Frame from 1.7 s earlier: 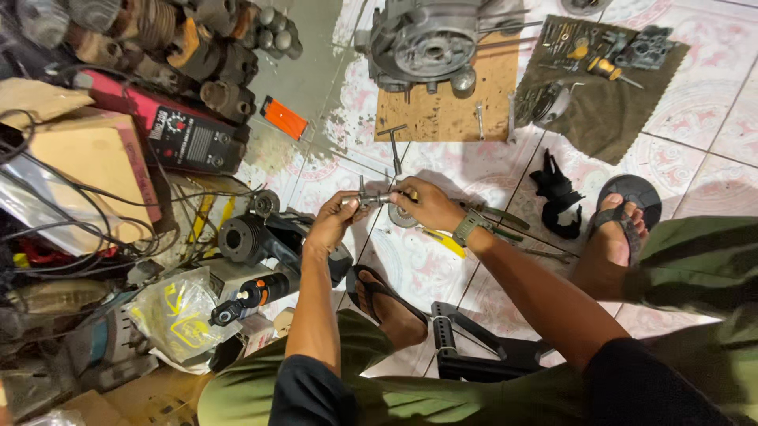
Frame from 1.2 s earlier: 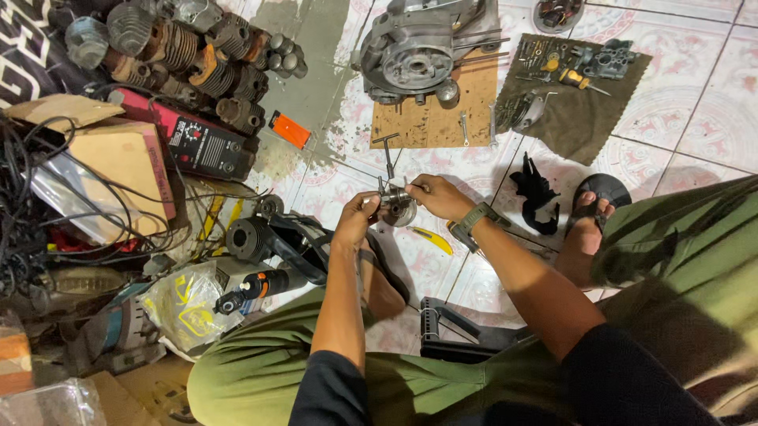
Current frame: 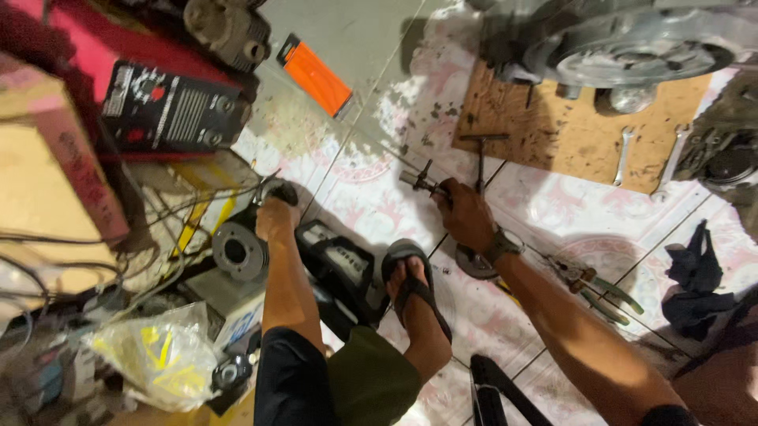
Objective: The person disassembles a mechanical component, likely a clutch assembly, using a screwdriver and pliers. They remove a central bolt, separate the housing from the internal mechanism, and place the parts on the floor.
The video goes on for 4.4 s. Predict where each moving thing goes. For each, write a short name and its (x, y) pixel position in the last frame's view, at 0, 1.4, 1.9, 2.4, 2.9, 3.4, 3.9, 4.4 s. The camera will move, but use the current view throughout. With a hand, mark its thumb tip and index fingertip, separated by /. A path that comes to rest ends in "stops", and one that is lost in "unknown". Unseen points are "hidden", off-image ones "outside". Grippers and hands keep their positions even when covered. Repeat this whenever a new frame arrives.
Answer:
metal clutch compressor bolt tool: (424, 182) (548, 192) (541, 190) (543, 195) (553, 187) (553, 196) stops
clutch gear disc with brass bushing: (280, 191) (526, 189) (513, 197) (510, 200) (516, 200) (460, 210) (459, 205) (503, 209)
clutch back plate with central hub: hidden hidden hidden hidden (520, 201) (499, 195) (495, 193) (512, 197)
left hand: (291, 211)/(280, 218) (502, 227)/(509, 211) (513, 224)/(514, 214) (500, 212)/(487, 188) (488, 210)/(470, 195) (445, 222)/(421, 218) (444, 218)/(423, 216) (488, 213)/(471, 202)
right hand: (436, 199)/(442, 193) (570, 217)/(574, 216) (554, 216)/(561, 214) (571, 228)/(582, 215) (570, 220)/(567, 198) (495, 204)/(501, 190) (494, 204)/(494, 190) (543, 219)/(545, 199)

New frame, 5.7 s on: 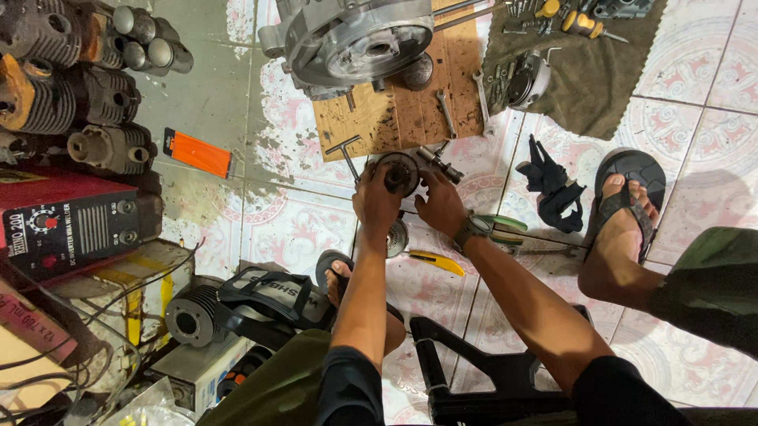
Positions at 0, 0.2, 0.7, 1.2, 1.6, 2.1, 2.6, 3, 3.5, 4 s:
clutch gear disc with brass bushing: (397, 175) (397, 176) (398, 173) (387, 175) (357, 183) (359, 188) (370, 194) (377, 191) (386, 193) (389, 189)
clutch back plate with central hub: hidden hidden hidden (406, 171) (389, 173) (401, 164) (401, 164) hidden hidden hidden
left hand: (402, 189)/(389, 171) (402, 192)/(392, 171) (405, 188)/(388, 174) (394, 184)/(376, 175) (348, 193)/(350, 188) (349, 202)/(355, 199) (359, 206)/(363, 201) (364, 206)/(376, 200) (365, 203)/(380, 196) (383, 202)/(388, 208)
right hand: (420, 199)/(420, 176) (416, 197)/(416, 175) (417, 197)/(414, 170) (416, 183)/(416, 166) (392, 188)/(391, 173) (365, 205)/(363, 187) (371, 213)/(370, 196) (380, 197)/(385, 198) (385, 190)/(383, 168) (392, 198)/(400, 170)

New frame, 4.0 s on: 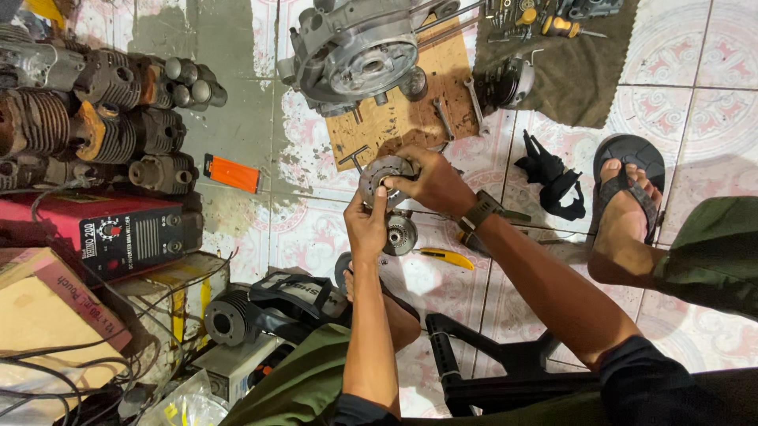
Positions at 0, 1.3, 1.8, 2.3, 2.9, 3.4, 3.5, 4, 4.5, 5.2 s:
clutch gear disc with brass bushing: (385, 182) (380, 178) (364, 347) (369, 404) (342, 366) (326, 362) (325, 364) (332, 334) (322, 368) (328, 304)
left hand: (381, 194)/(385, 199) (376, 214)/(359, 190) (399, 408)/(278, 420) outside (314, 405)/(344, 367) (304, 393)/(343, 382) (300, 381)/(333, 371) (303, 348)/(331, 344) outside/(280, 362) (337, 318)/(310, 280)
right hand: (388, 190)/(394, 165) (378, 178)/(413, 160) (362, 346)/(356, 289) outside/(335, 356) (361, 374)/(370, 363) (356, 377)/(350, 364) (349, 400)/(337, 394) (348, 383)/(339, 377) (327, 386)/(334, 354) (362, 342)/(351, 342)

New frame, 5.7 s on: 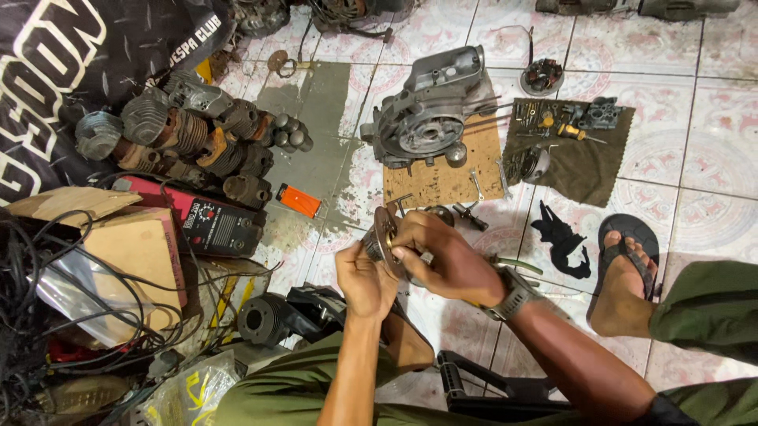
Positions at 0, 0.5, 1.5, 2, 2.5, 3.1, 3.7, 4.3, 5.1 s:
clutch gear disc with brass bushing: (384, 243) (382, 241) (363, 242) (362, 244) (368, 246) (375, 261) (404, 253) (407, 256) (430, 273)
clutch back plate with central hub: (439, 217) (434, 215) (430, 214) (419, 192) (411, 215) (435, 239) (440, 244) (433, 248) (448, 249)
left hand: (358, 241)/(390, 222) (355, 238)/(383, 223) (329, 237)/(367, 228) (329, 237)/(366, 228) (332, 244)/(363, 230) (334, 255)/(371, 235) (373, 246)/(409, 230) (384, 249)/(407, 233) (410, 267)/(426, 259)
right hand: (398, 255)/(395, 256) (422, 229)/(414, 240) (431, 227)/(434, 214) (409, 209)/(418, 186) (421, 235)/(420, 174) (455, 252)/(452, 227) (436, 300)/(441, 253) (432, 303)/(432, 254) (463, 277)/(437, 229)

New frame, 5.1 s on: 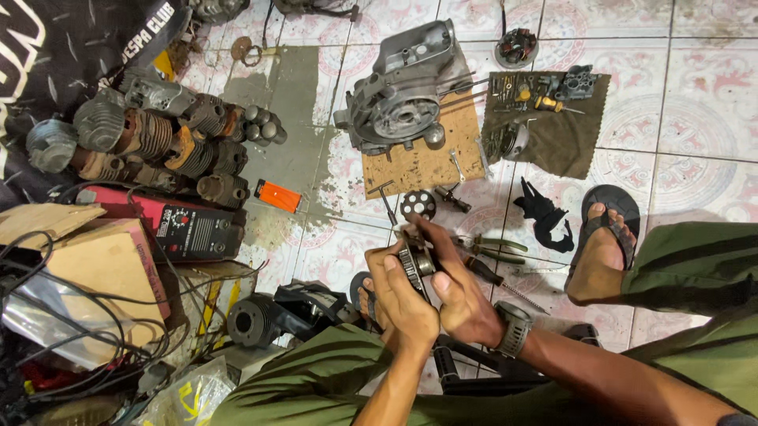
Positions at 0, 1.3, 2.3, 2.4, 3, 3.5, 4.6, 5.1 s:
clutch gear disc with brass bushing: (410, 272) (400, 274) (416, 258) (413, 257) (420, 253) (423, 251) (406, 240) (402, 241)
clutch back plate with central hub: (422, 252) (429, 257) (447, 246) hidden hidden hidden (434, 226) (433, 230)
left hand: (388, 269)/(405, 258) (364, 272)/(397, 266) (380, 238)/(393, 227) (379, 240)/(402, 236) (382, 247)/(405, 247) (386, 242)/(409, 255) (410, 259)/(384, 231) (409, 260)/(382, 230)
right hand: (440, 279)/(412, 228) (441, 295)/(415, 222) (453, 228)/(424, 224) (441, 225)/(415, 234) (438, 219)/(435, 248) (438, 217)/(442, 249) (446, 210)/(443, 232) (446, 213)/(439, 232)

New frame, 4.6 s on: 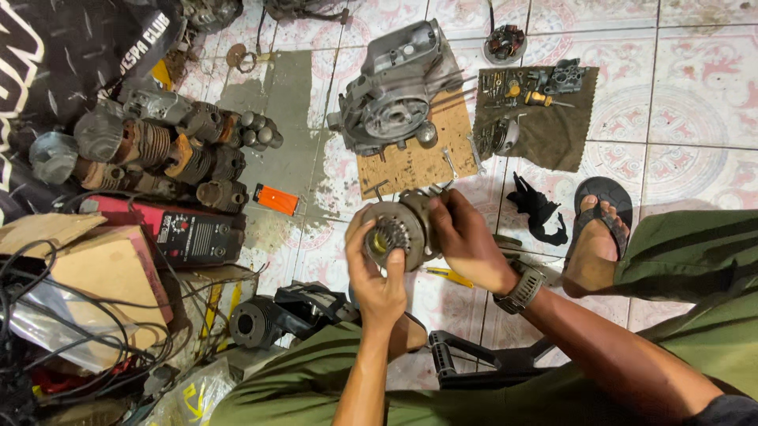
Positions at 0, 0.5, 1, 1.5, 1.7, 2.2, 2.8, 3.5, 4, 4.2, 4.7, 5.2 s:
clutch gear disc with brass bushing: (392, 238) (388, 239) (394, 238) (390, 238) (386, 242) (382, 240) (383, 247) (389, 252) (384, 251) (383, 245) (383, 254) (392, 247)
clutch back plate with central hub: (420, 224) (419, 228) (420, 224) (417, 234) (400, 241) (400, 238) (408, 246) (412, 251) (405, 247) (403, 243) (401, 250) (418, 241)
left hand: (396, 257)/(371, 230) (394, 257)/(368, 230) (404, 255)/(376, 228) (389, 255)/(377, 229) (371, 253)/(384, 233) (367, 253)/(369, 227) (384, 270)/(375, 229) (379, 263)/(373, 239) (365, 252)/(372, 237) (361, 249)/(374, 232) (364, 253)/(370, 238) (352, 243)/(384, 223)
right hand: (431, 208)/(430, 230) (431, 210)/(425, 230) (431, 210)/(428, 232) (427, 213)/(421, 234) (407, 245)/(409, 241) (398, 290)/(400, 195) (422, 242)/(395, 238) (416, 252)/(384, 248) (412, 258)/(389, 227) (406, 260)/(398, 217) (410, 259)/(393, 222) (425, 228)/(395, 222)

